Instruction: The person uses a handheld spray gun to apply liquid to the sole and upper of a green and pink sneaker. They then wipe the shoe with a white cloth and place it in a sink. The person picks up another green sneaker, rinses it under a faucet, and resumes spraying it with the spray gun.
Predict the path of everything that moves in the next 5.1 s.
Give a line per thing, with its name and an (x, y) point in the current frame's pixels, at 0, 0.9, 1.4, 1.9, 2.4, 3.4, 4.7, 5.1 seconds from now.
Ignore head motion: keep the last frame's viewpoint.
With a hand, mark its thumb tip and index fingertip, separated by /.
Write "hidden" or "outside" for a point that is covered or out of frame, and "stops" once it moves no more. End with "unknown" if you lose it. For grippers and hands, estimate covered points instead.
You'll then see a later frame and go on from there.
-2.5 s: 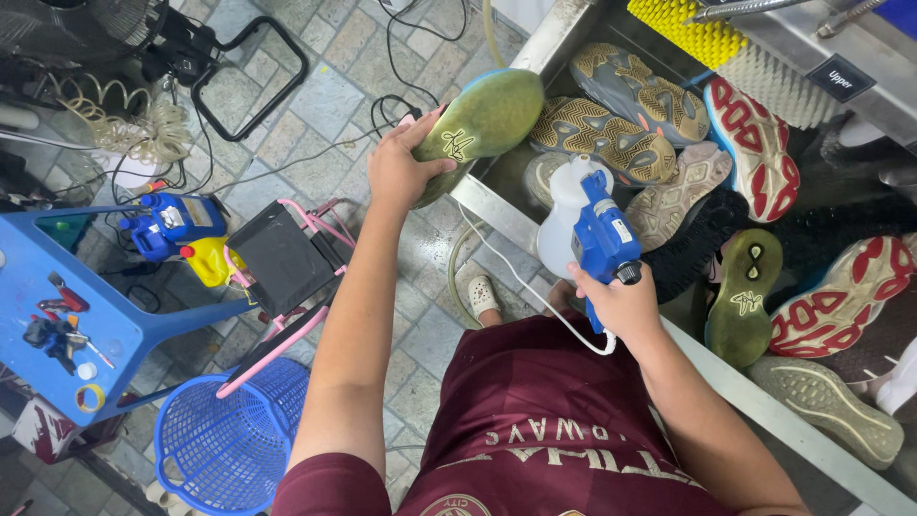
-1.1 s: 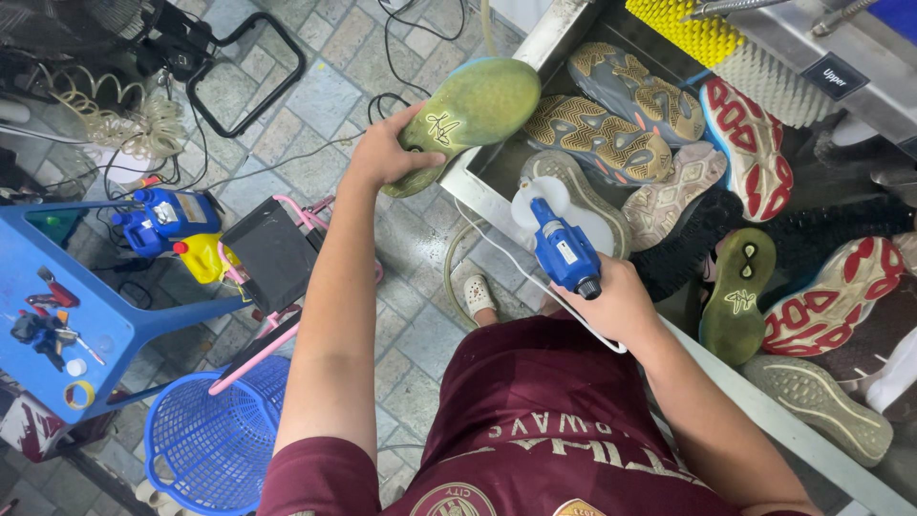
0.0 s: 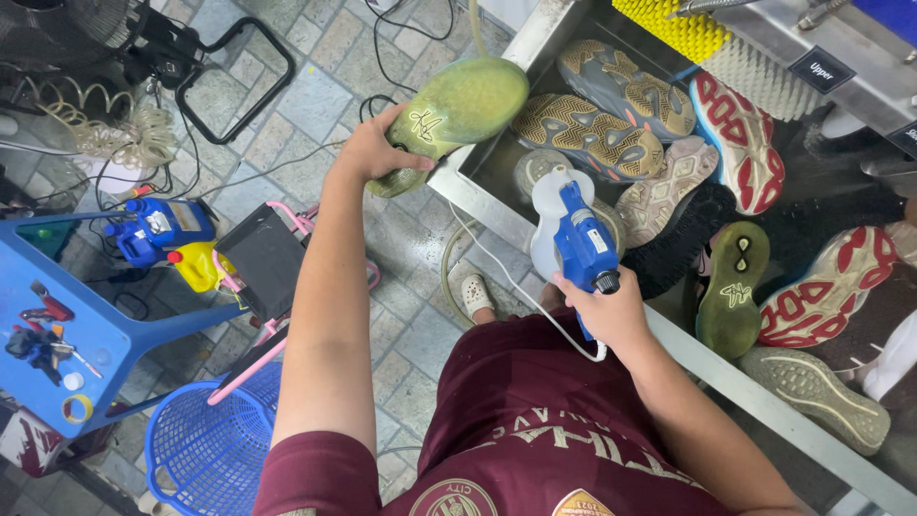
green and pink sneaker: (449, 118) (467, 105) (408, 78) (443, 133) (453, 151) (462, 103) (458, 101) (460, 96)
blue and white spray gun: (580, 238) (588, 245) (599, 249) (609, 242) (612, 238) (605, 231) (564, 230) (578, 218)
left hand: (428, 171)/(414, 107) (474, 121)/(430, 84) (384, 96)/(381, 82) (423, 165)/(400, 151) (393, 170)/(362, 141) (431, 134)/(420, 90) (456, 151)/(430, 84) (458, 151)/(430, 83)
right hand: (558, 279)/(567, 283) (567, 280)/(576, 281) (576, 281)/(582, 276) (584, 276)/(587, 271) (585, 274)/(590, 267) (573, 266)/(583, 263) (550, 266)/(559, 251) (555, 253)/(564, 253)

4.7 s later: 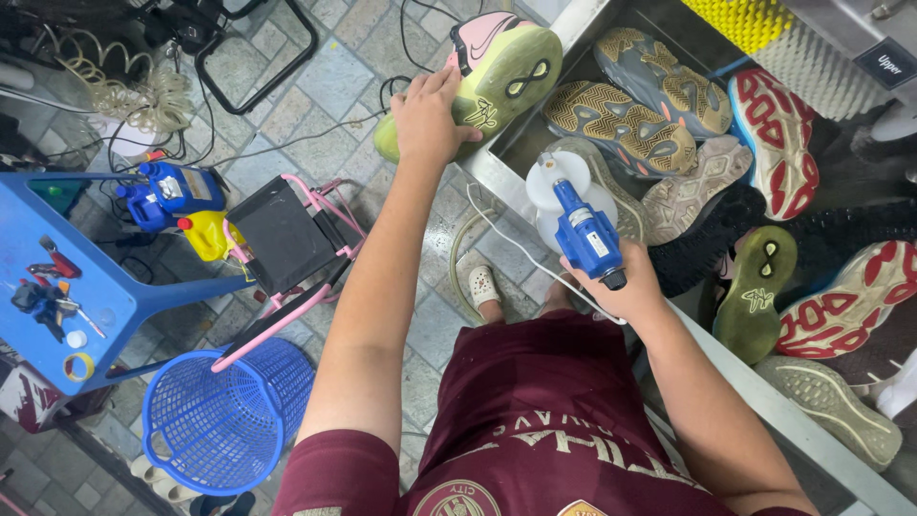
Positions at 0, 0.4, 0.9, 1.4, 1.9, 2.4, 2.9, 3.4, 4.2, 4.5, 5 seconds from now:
blue and white spray gun: (582, 229) (596, 217) (595, 215) (581, 219) (582, 225) (580, 230) (579, 231) (578, 230) (575, 230) (583, 238) (585, 241)
left hand: (476, 140)/(454, 70) (477, 141)/(455, 69) (477, 141)/(454, 69) (476, 141)/(455, 70) (478, 141)/(456, 70) (478, 142)/(455, 69) (479, 141)/(455, 70) (479, 140)/(457, 70) (483, 134)/(456, 67) (507, 100)/(444, 53) (505, 97)/(440, 60)

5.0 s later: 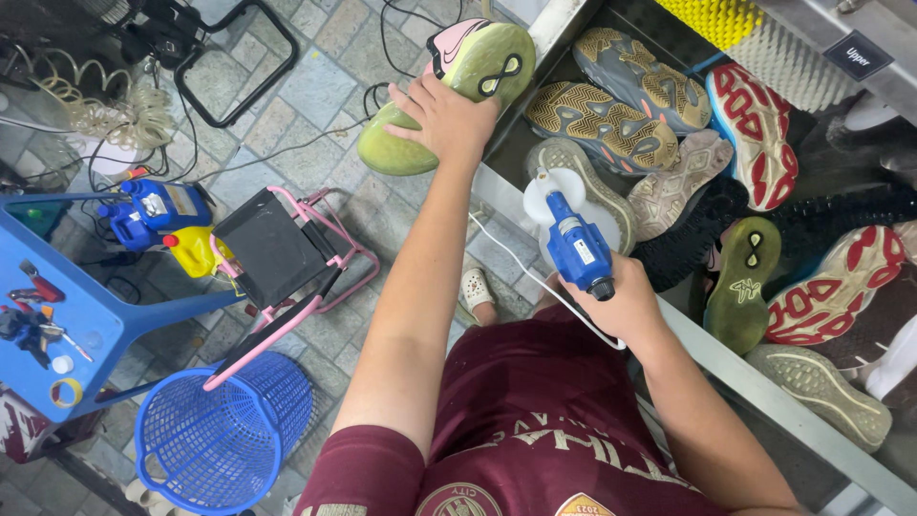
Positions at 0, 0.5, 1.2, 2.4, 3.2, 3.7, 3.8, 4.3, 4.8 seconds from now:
blue and white spray gun: (576, 242) (581, 244) (578, 238) (566, 227) (574, 224) (575, 226) (574, 229) (567, 234) (558, 241)
left hand: (492, 102)/(425, 67) (484, 91)/(417, 71) (465, 123)/(427, 68) (470, 127)/(434, 69) (471, 129)/(434, 67) (470, 130)/(434, 67) (469, 130)/(434, 67) (467, 129)/(433, 71) (453, 125)/(434, 70)
right hand: (563, 279)/(576, 264) (566, 281)/(574, 271) (563, 280)/(574, 281) (550, 267)/(566, 266) (554, 261)/(565, 267) (557, 266)/(569, 266) (558, 268)/(570, 268) (554, 273)/(568, 258) (554, 282)/(566, 261)

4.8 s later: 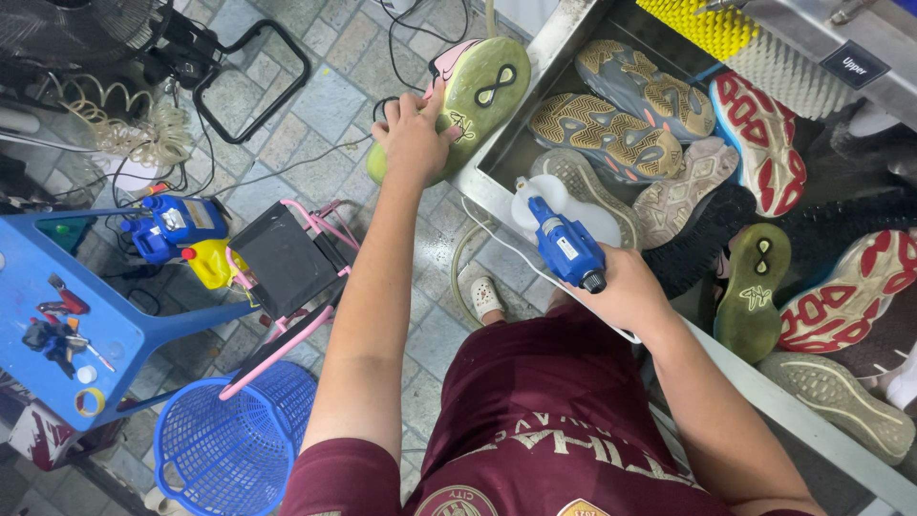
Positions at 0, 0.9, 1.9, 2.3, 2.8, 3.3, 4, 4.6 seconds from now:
blue and white spray gun: (566, 244) (579, 240) (563, 239) (576, 235) (586, 245) (584, 235) (591, 227) (580, 237)
right hand: (564, 284)/(574, 263) (566, 277)/(580, 269) (564, 279)/(577, 258) (570, 276)/(583, 255) (567, 280)/(577, 273) (568, 275)/(578, 274) (572, 267)/(582, 263) (574, 277)/(582, 262)

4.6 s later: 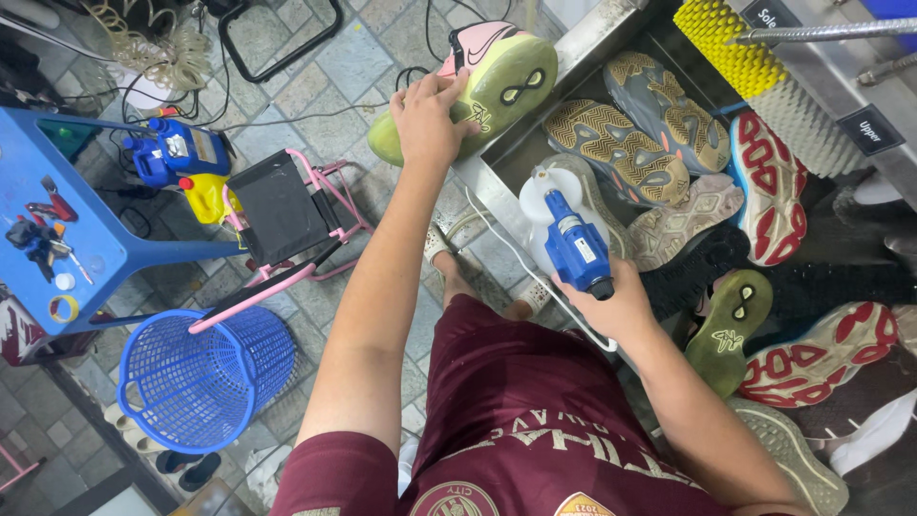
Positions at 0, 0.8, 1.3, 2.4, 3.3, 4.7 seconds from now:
blue and white spray gun: (572, 244) (592, 244) (591, 241) (600, 278) (596, 249) (589, 255)
left hand: (476, 132)/(465, 72) (475, 131)/(465, 70) (475, 131)/(466, 70) (480, 131)/(468, 38) (481, 137)/(476, 47) (482, 136)/(475, 47)
right hand: (557, 281)/(568, 268) (561, 273)/(572, 266) (558, 270)/(566, 272) (568, 313)/(577, 310) (562, 286)/(570, 285) (561, 292)/(568, 295)

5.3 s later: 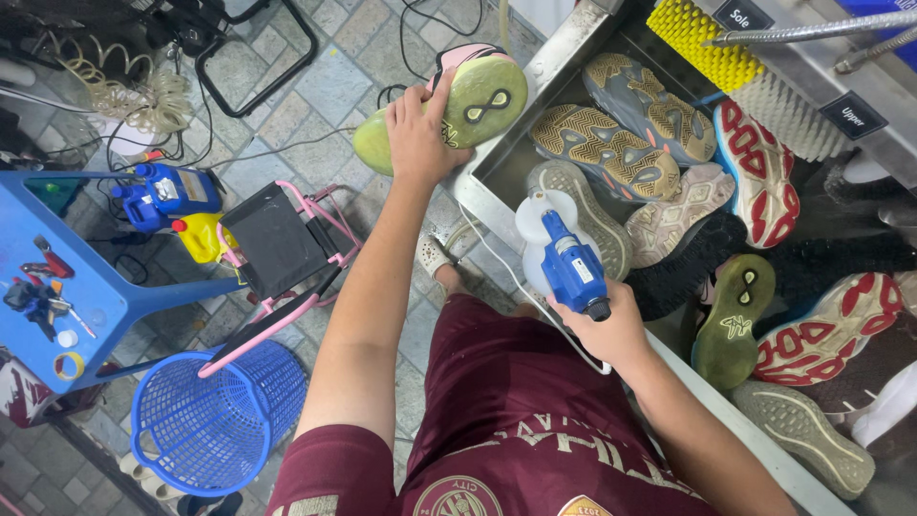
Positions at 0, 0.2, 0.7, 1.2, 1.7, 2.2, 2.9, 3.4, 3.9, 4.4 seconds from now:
blue and white spray gun: (569, 262) (561, 263) (555, 259) (554, 262) (558, 259) (556, 257) (563, 262) (584, 235) (579, 230) (568, 234)
right hand: (553, 302)/(563, 301) (547, 302)/(557, 291) (541, 296)/(554, 281) (540, 297)/(552, 281) (545, 296)/(555, 281) (543, 294)/(554, 278) (550, 303)/(554, 292) (567, 279)/(575, 277) (562, 276)/(572, 272) (555, 281)/(567, 280)

